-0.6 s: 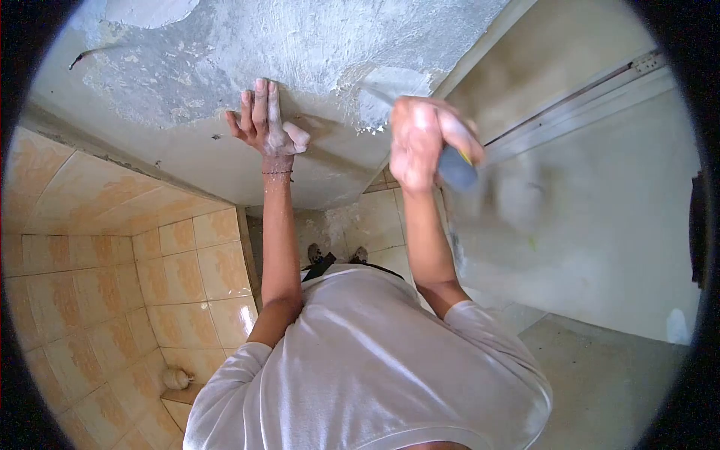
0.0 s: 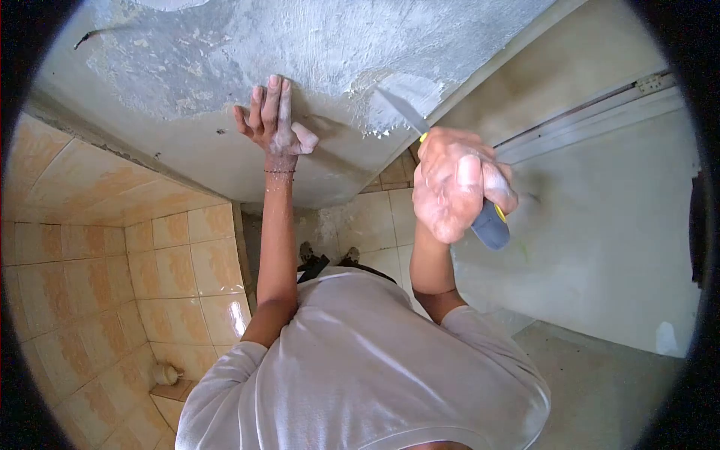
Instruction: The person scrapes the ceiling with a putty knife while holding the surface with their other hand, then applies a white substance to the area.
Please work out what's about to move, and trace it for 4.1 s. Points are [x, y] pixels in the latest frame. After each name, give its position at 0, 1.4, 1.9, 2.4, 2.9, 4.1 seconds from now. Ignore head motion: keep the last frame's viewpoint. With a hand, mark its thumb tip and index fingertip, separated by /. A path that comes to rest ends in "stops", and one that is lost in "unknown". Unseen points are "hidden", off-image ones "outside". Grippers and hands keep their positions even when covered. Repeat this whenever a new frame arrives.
putty knife with grey and yellow handle: [450, 169] [407, 143] [399, 140] [418, 189] [398, 146] [468, 185]
left hand: [314, 135]/[283, 83] [316, 137]/[282, 84] [315, 135]/[282, 84] [314, 135]/[285, 83] [309, 131]/[286, 84] [336, 137]/[296, 63]
right hand: [438, 148]/[450, 178] [385, 115]/[399, 148] [387, 117]/[400, 147] [392, 164]/[410, 187] [376, 128]/[397, 163] [475, 146]/[463, 181]

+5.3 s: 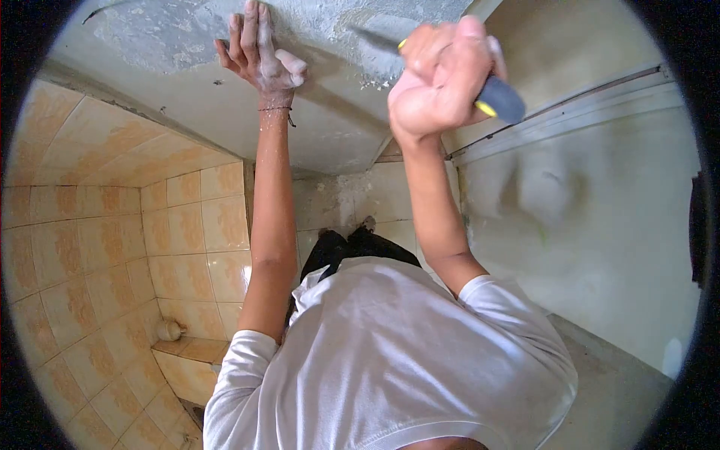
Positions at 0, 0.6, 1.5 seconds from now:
putty knife with grey and yellow handle: [444, 70] [394, 54] [428, 40]
right hand: [460, 25]/[437, 72] [393, 1]/[384, 49] outside/[398, 40]

